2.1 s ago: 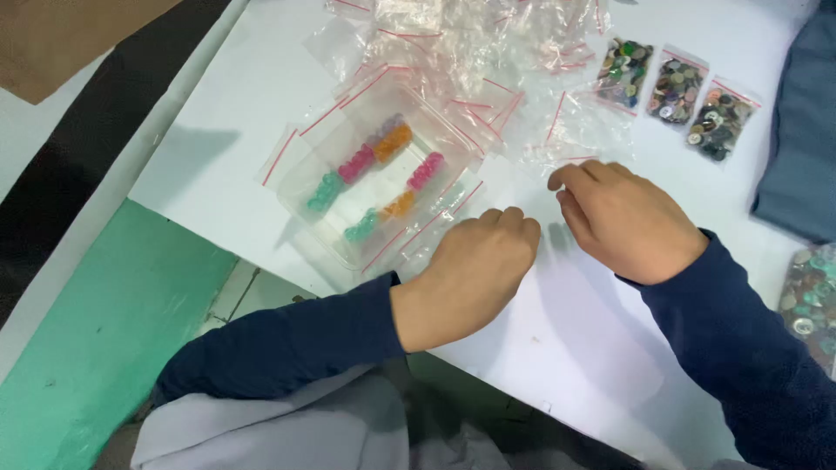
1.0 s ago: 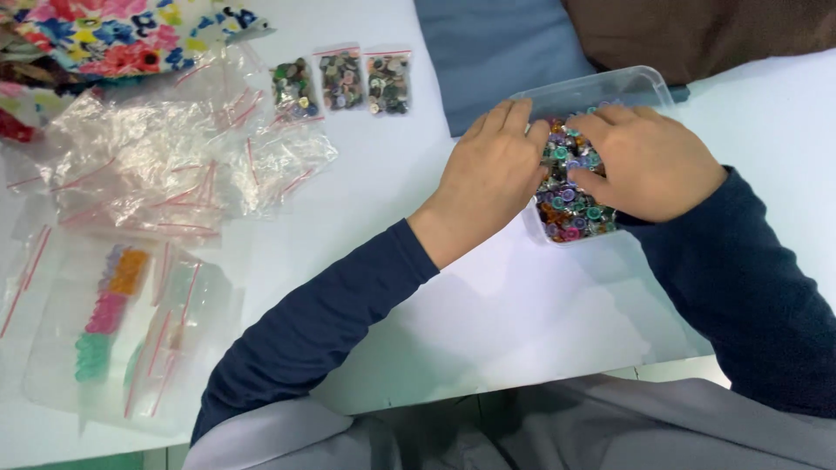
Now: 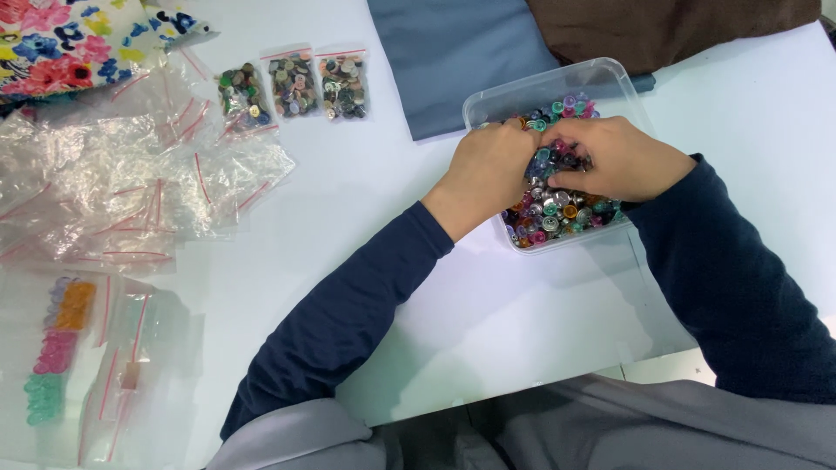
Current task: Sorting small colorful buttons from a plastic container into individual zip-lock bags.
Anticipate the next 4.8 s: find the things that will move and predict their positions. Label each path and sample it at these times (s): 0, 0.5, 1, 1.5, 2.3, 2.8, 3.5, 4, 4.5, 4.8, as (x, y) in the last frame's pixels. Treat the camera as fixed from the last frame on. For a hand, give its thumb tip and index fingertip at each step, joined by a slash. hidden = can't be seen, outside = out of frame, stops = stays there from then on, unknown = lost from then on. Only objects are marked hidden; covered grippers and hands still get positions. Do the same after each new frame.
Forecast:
small black button: hidden hidden hidden hidden (443, 153) (395, 209) hidden hidden (384, 211) (384, 211)
small black button: hidden hidden hidden (576, 152) (512, 161) (413, 215) (418, 207) (422, 201) stops
left hand: (512, 181)/(526, 146) (515, 145)/(536, 142) (532, 157)/(538, 138) (508, 138)/(527, 150) (452, 149)/(417, 170) (382, 216)/(386, 210) (384, 208)/(387, 203) (429, 156)/(420, 137) (533, 233)/(526, 152) (516, 190)/(519, 138)
right hand: (552, 186)/(546, 145) (563, 148)/(552, 135) (567, 153)/(558, 123) (555, 165)/(551, 151) (514, 169)/(507, 160) (426, 219)/(426, 218) (438, 212)/(428, 205) (466, 174)/(468, 142) (540, 233)/(541, 142) (528, 201)/(527, 140)

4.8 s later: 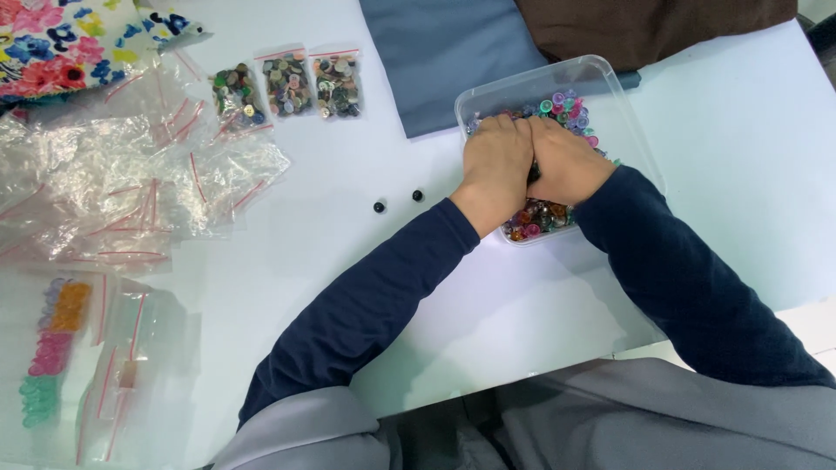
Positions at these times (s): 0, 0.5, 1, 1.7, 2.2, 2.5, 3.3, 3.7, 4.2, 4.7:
small black button: hidden hidden hidden hidden hidden hidden (526, 153) (535, 150) (475, 165) hidden
handful of colorful buttons: hidden (533, 122) (553, 123) (565, 139) (572, 155) (564, 158) (558, 151) hidden hidden hidden
left hand: (509, 185)/(511, 134) (519, 135)/(526, 107) (520, 106)/(535, 99) (539, 131)/(545, 121) (545, 152)/(545, 133) (541, 138)/(546, 125) (540, 159)/(532, 142) (535, 165)/(533, 141) (475, 174)/(472, 164) (342, 209)/(340, 191)
right hand: (521, 195)/(519, 136) (541, 132)/(543, 116) (593, 138)/(546, 102) (570, 128)/(541, 115) (568, 144)/(538, 123) (570, 143)/(539, 119) (554, 153)/(525, 136) (552, 162)/(539, 131) (507, 159)/(515, 148) (388, 214)/(386, 203)

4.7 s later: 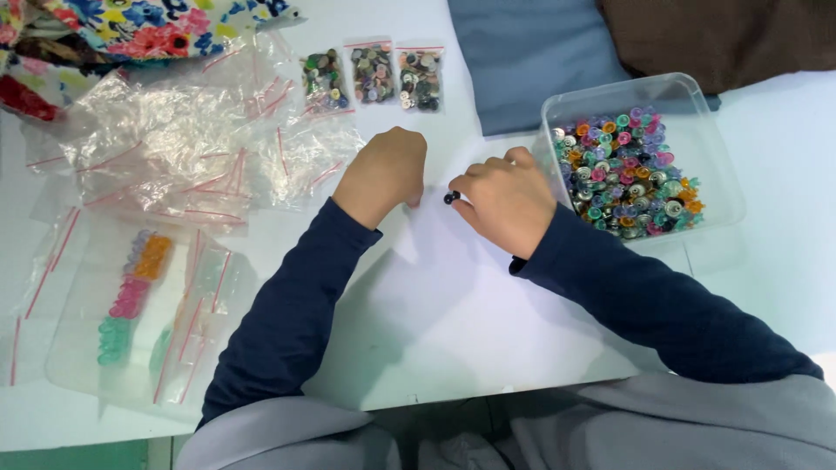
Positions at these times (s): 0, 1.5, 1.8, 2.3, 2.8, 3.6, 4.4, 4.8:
small black button: (451, 197) (426, 201) (425, 202) (452, 201) (452, 201) (452, 201) hidden hidden
left hand: (411, 194)/(412, 177) (397, 204)/(405, 191) (398, 202)/(405, 191) (441, 146)/(449, 130) (581, 213)/(589, 162) (559, 186)/(570, 172) (598, 145)/(609, 127) (596, 149)/(612, 144)
right hand: (461, 203)/(459, 193) (433, 209)/(437, 197) (430, 208)/(433, 198) (475, 165)/(475, 135) (607, 206)/(593, 157) (579, 220)/(591, 167) (641, 164)/(604, 135) (625, 159)/(593, 143)

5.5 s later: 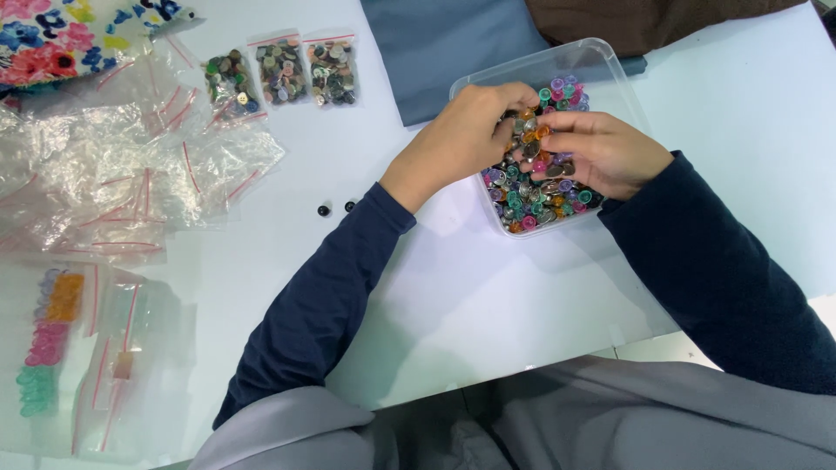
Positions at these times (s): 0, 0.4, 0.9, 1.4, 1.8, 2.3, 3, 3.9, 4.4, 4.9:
small black button: hidden hidden (497, 129) hidden hidden hidden hidden hidden (383, 197) (383, 197)
small black button: hidden hidden (533, 128) (403, 194) (406, 189) (407, 190) (409, 190) hidden hidden hidden
left hand: (500, 119)/(537, 112) (537, 108)/(541, 117) (506, 133)/(499, 120) (380, 214)/(382, 200) (373, 209)/(378, 202) (376, 201)/(386, 199) (380, 196)/(389, 192) (457, 137)/(459, 99) (506, 161)/(523, 124) (494, 172)/(512, 124)
right hand: (540, 140)/(514, 135) (541, 145)/(525, 116) (542, 129)/(531, 121) (436, 229)/(430, 226) (429, 213)/(412, 198) (418, 206)/(406, 182) (415, 201)/(409, 181) (464, 215)/(457, 214) (558, 126)/(544, 88) (539, 155)/(526, 120)

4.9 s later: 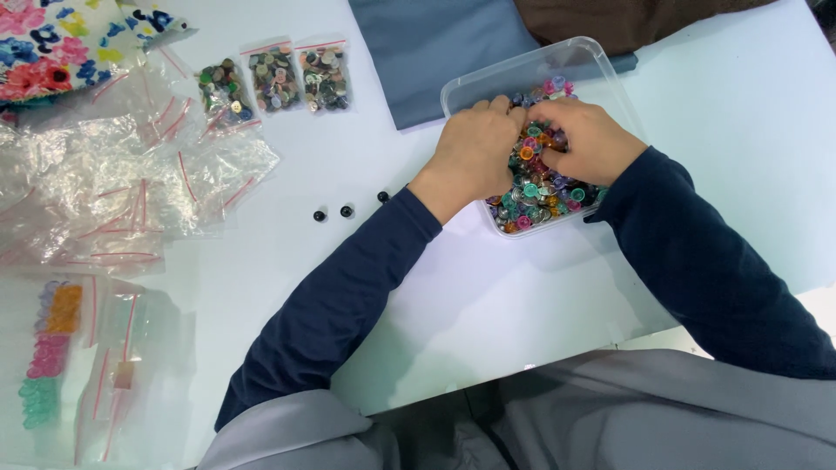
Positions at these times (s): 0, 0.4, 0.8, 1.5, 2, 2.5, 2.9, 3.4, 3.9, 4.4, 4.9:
small black button: hidden hidden hidden hidden (491, 144) (362, 172) (353, 214) (349, 217) (344, 219) stops
handful of colorful buttons: hidden (534, 133) (530, 139) (529, 155) (527, 143) hidden hidden hidden hidden hidden hidden
left hand: (496, 171)/(513, 122) (498, 141)/(517, 120) (525, 148)/(534, 135) (509, 148)/(518, 147) (504, 139)/(505, 132) (358, 175)/(364, 171) (325, 225)/(339, 224) (318, 231)/(326, 220) (332, 246)/(332, 208) (327, 230)/(332, 211) (332, 232)/(337, 210)
right hand: (542, 153)/(527, 117) (548, 128)/(519, 119) (543, 137)/(516, 130) (537, 170)/(504, 154) (527, 167)/(501, 126) (489, 143)/(497, 133) (376, 233)/(362, 213) (362, 235)/(345, 209) (355, 229)/(342, 219) (363, 223)/(354, 207) (358, 226)/(350, 208)

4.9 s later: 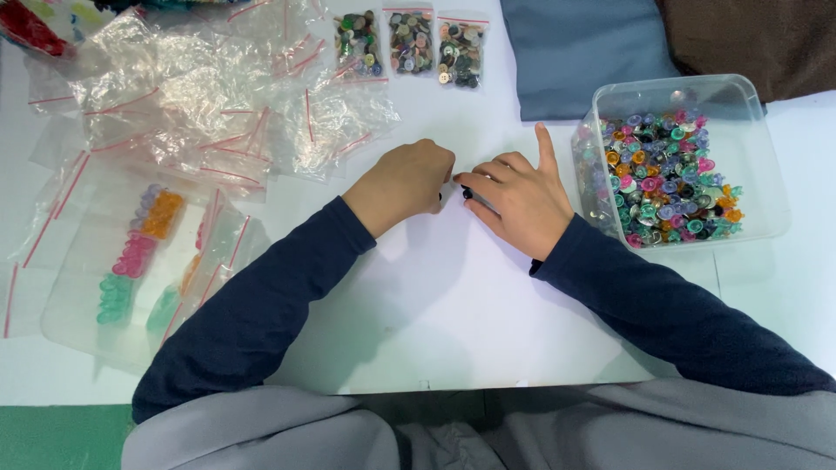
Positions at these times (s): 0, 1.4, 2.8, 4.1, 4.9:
small black button: (440, 196) (467, 183) stops
small black button: hidden hidden hidden (646, 149) (507, 146)
left hand: (431, 199)/(440, 180) (613, 216)/(625, 147) (637, 167)/(669, 136) (631, 155)/(628, 155) (513, 152)/(510, 147)
right hand: (466, 199)/(463, 179) (639, 177)/(633, 129) (668, 160)/(638, 153) (663, 157)/(637, 153) (515, 161)/(515, 143)

